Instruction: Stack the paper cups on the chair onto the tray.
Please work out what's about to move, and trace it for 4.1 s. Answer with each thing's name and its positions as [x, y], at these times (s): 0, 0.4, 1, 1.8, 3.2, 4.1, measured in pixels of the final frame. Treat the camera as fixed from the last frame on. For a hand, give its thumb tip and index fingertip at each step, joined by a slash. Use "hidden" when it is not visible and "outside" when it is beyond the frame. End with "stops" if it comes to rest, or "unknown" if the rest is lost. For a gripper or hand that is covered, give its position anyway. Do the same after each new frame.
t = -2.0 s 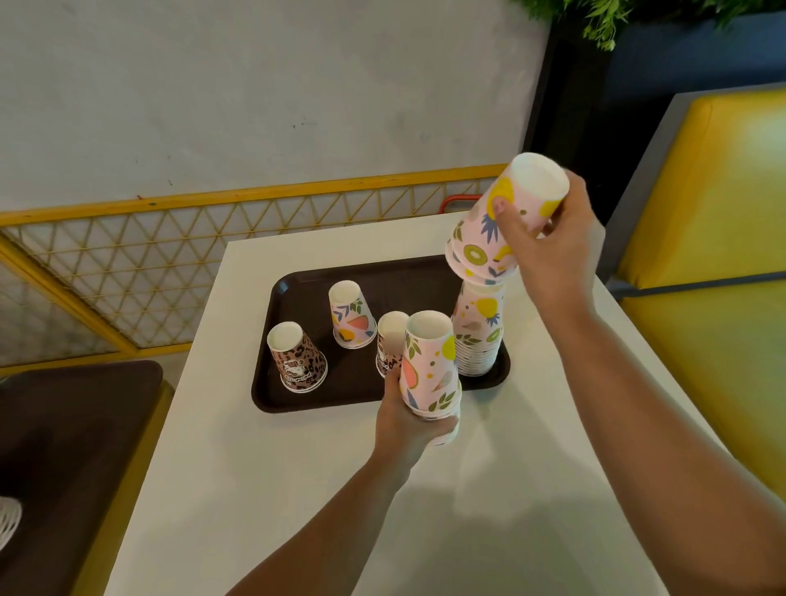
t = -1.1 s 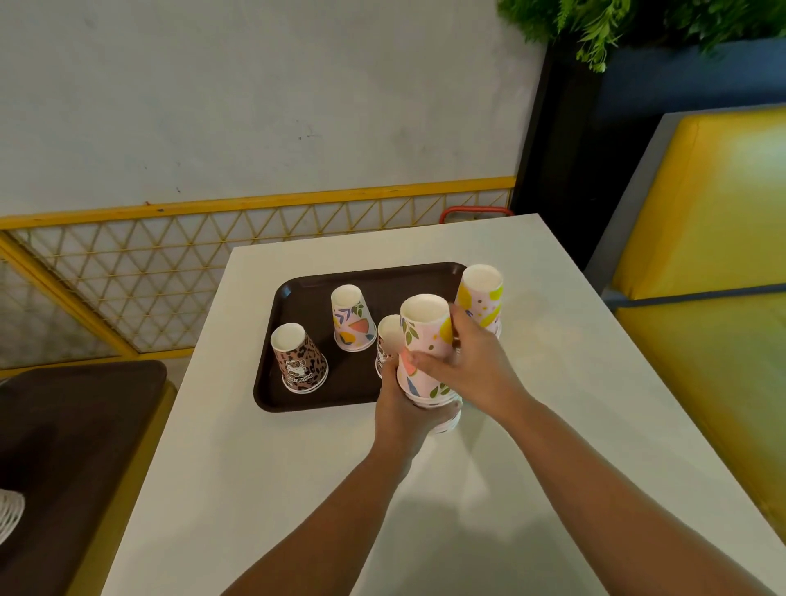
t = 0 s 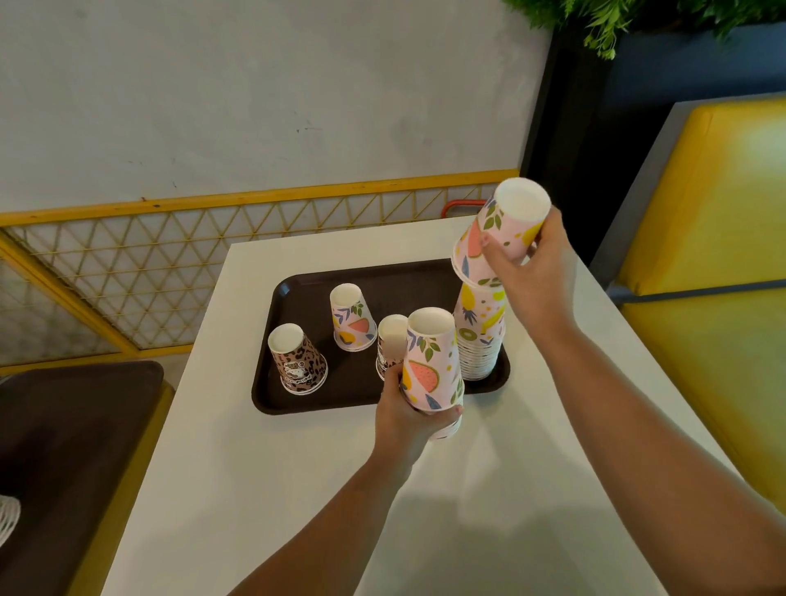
stack of pink fruit-print paper cups: [434, 387] [434, 387] [441, 399] [440, 402] [436, 383] [439, 387]
pink fruit-print paper cup: [499, 231] [485, 301] [485, 301] [485, 301] [485, 301] hidden
pink fruit-print paper cup: [431, 358] [430, 355] [436, 346] [436, 340] [498, 237] [488, 283]
right hand: [482, 236]/[522, 199] [471, 271]/[514, 232] [411, 350]/[435, 302] [411, 342]/[435, 298] [474, 232]/[523, 195] [415, 340]/[446, 296]

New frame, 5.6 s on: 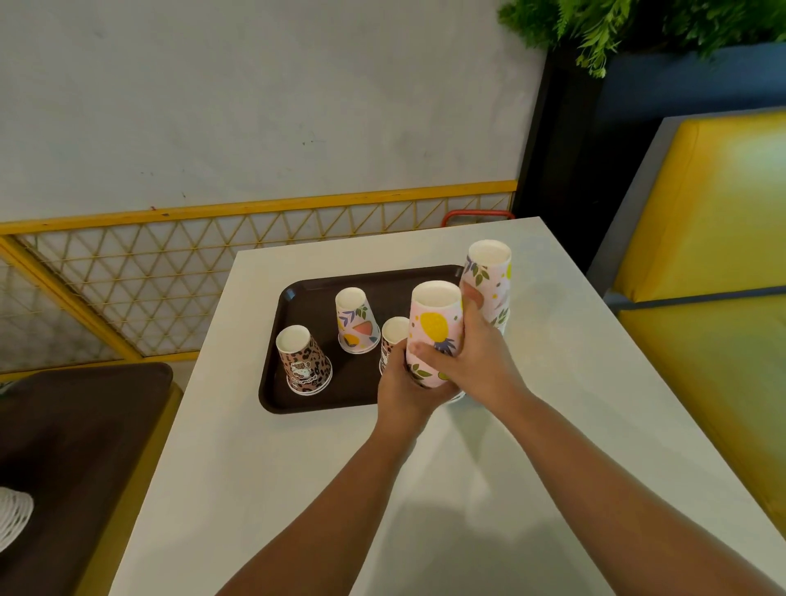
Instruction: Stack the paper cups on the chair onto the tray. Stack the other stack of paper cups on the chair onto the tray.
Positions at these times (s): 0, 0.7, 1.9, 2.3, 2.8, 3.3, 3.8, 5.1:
stack of pink fruit-print paper cups: [436, 375] [441, 375] [437, 324] [484, 222] [485, 251] [486, 269] [501, 273] [501, 273]
pink fruit-print paper cup: [435, 332] [445, 313] [489, 267] [489, 267] hidden hidden hidden hidden
left hand: [471, 382]/[431, 338] [475, 391]/[438, 338] [473, 368]/[435, 323] [471, 283]/[449, 231] [465, 230]/[467, 243] [463, 261]/[470, 264] [375, 256]/[370, 246] outside
right hand: [409, 342]/[442, 288] [423, 317]/[446, 278] [416, 328]/[443, 270] [453, 248]/[496, 199] [456, 262]/[495, 229] [461, 285]/[496, 250] [421, 228]/[447, 190] outside

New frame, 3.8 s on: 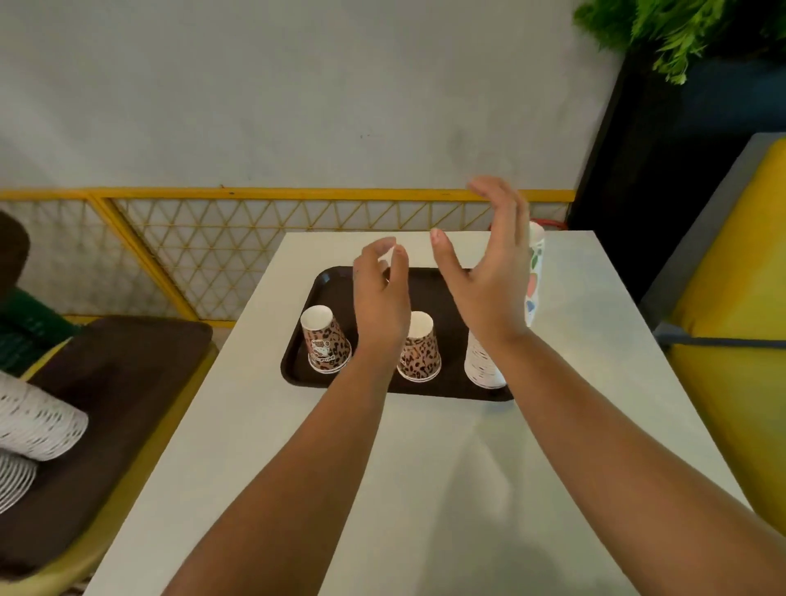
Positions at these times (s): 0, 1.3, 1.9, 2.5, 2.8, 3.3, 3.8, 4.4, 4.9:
stack of pink fruit-print paper cups: [31, 418] [31, 418] [29, 382] [113, 358] [128, 358] [136, 341] [227, 330] [330, 338] [354, 358]
pink fruit-print paper cup: hidden outside outside [45, 329] [74, 325] [49, 298] [140, 285] [287, 277] [283, 256]
left hand: [392, 245]/[391, 235] outside outside [79, 407]/[24, 374] [102, 405]/[47, 379] [113, 397]/[72, 366] [202, 395]/[190, 348] [328, 389]/[311, 339] [331, 388]/[321, 334]
right hand: [434, 220]/[467, 186] outside outside [1, 347]/[35, 308] [24, 341]/[58, 303] outside/[17, 271] [64, 291]/[97, 240] [249, 261]/[262, 223] [277, 239]/[291, 210]

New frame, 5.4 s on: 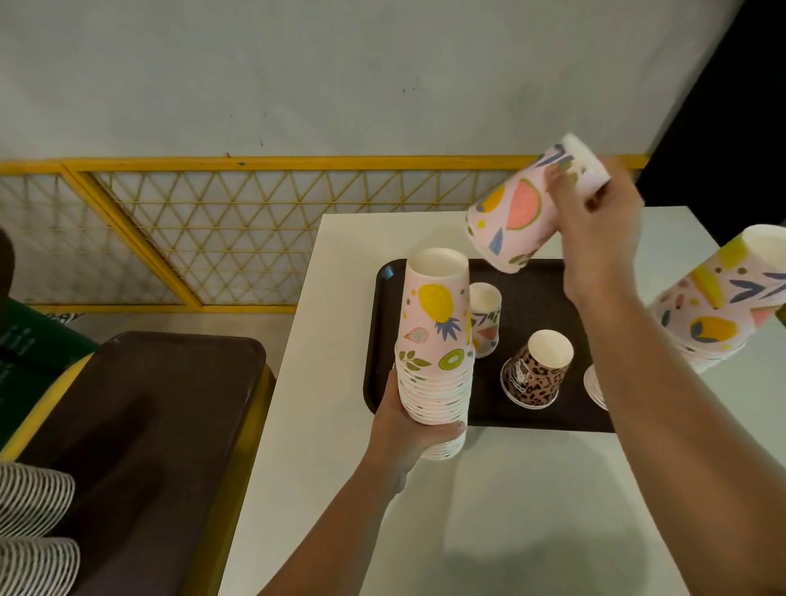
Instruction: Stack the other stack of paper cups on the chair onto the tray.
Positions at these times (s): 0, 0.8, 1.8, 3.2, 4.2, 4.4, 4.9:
stack of pink fruit-print paper cups: [435, 369] [465, 386] [460, 387] [463, 386] [473, 386] [472, 403] [473, 383]
pink fruit-print paper cup: [435, 312] [473, 318] [502, 241] [497, 294] hidden hidden hidden
pink fruit-print paper cup: hidden hidden [461, 339] [562, 202] hidden hidden hidden
pink fruit-print paper cup: hidden hidden hidden [464, 346] [484, 329] [501, 314] [481, 324]
left hand: [468, 435]/[425, 363] [495, 454]/[454, 369] [487, 454]/[452, 377] [499, 451]/[452, 371] [506, 445]/[458, 363] [512, 445]/[462, 366] [511, 437]/[461, 359]
right hand: [556, 159]/[561, 159] [460, 312]/[474, 261] [490, 226]/[527, 197] [570, 164]/[583, 161] [472, 326]/[491, 274] [488, 300]/[507, 253] [469, 315]/[486, 259]

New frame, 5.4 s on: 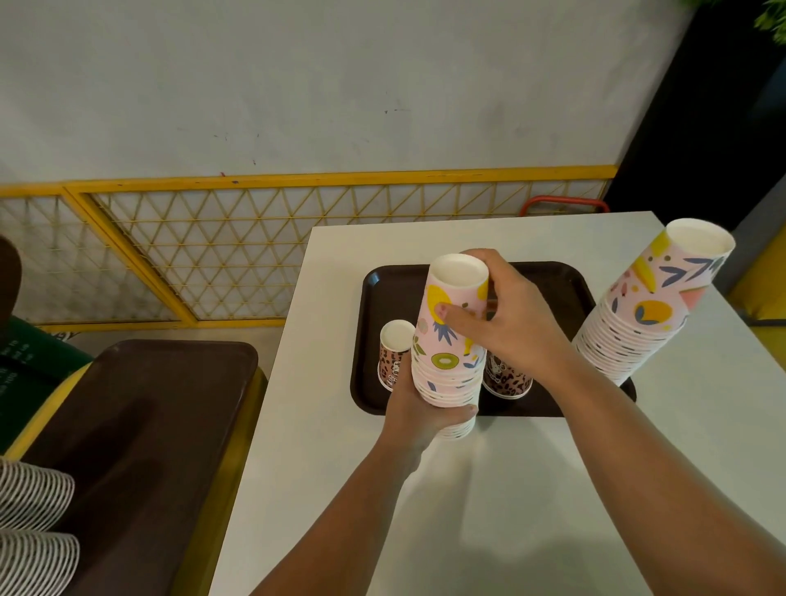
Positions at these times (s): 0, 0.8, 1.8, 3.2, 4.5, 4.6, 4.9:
stack of pink fruit-print paper cups: [447, 375] [446, 388] [439, 368] [440, 376] [443, 391] [441, 383] [439, 373]
pink fruit-print paper cup: [451, 315] [461, 297] [454, 272] [454, 272] hidden hidden hidden
pink fruit-print paper cup: hidden hidden [440, 329] [508, 205] hidden hidden [456, 280]
pink fruit-print paper cup: hidden hidden hidden [439, 340] [460, 298] [477, 253] [489, 206]
pink fruit-print paper cup: hidden hidden hidden hidden [441, 378] [440, 355] [437, 341]
left hand: [481, 418]/[438, 351] [482, 423]/[437, 353] [473, 412]/[429, 347] [473, 412]/[431, 347] [476, 416]/[435, 350] [475, 415]/[431, 349] [469, 403]/[426, 343]
right hand: [435, 304]/[449, 255] [452, 276]/[468, 233] [464, 262]/[473, 236] [510, 183]/[527, 178] [447, 283]/[470, 252] [472, 230]/[491, 216] [475, 190]/[511, 172]

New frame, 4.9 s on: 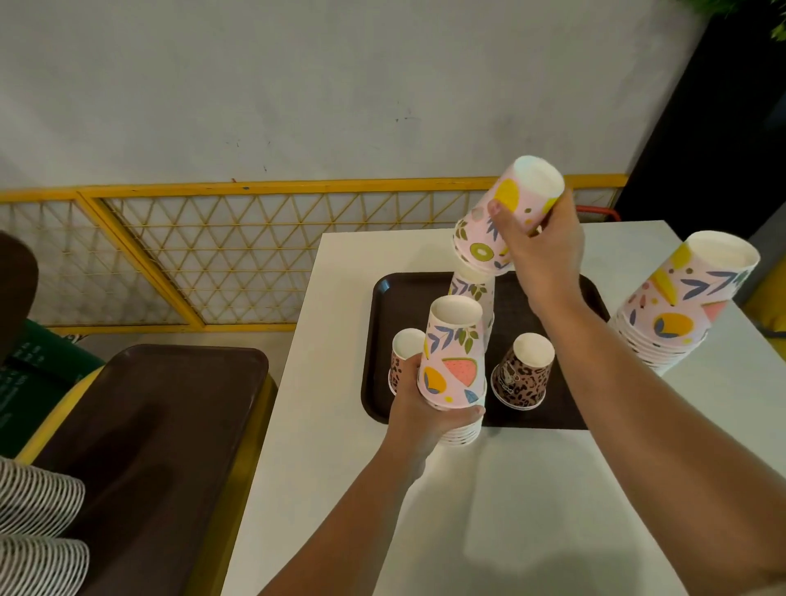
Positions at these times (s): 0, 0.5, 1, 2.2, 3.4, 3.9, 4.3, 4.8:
stack of pink fruit-print paper cups: [453, 383] [459, 383] [469, 405] [466, 377] [468, 375] [464, 368] [481, 390] [473, 368]
pink fruit-print paper cup: [507, 216] [474, 273] [474, 273] hidden hidden hidden hidden hidden
pink fruit-print paper cup: [453, 351] [460, 351] [477, 342] [483, 277] [483, 277] hidden hidden hidden
pink fruit-print paper cup: hidden hidden hidden [465, 349] [501, 193] [478, 265] stops
pink fruit-print paper cup: hidden hidden hidden hidden [465, 354] [461, 348] [478, 343] [515, 220]
left hand: [483, 414]/[439, 353] [490, 414]/[448, 354] [496, 422]/[458, 361] [500, 411]/[461, 358] [496, 408]/[459, 355] [493, 403]/[462, 354] [512, 398]/[471, 341] [506, 417]/[466, 361]
right hand: [493, 200]/[529, 182] [466, 288]/[481, 257] [452, 328]/[471, 288] [455, 311]/[478, 264] [491, 177]/[523, 145] [474, 247]/[519, 204] [457, 347]/[488, 302] [495, 213]/[529, 182]

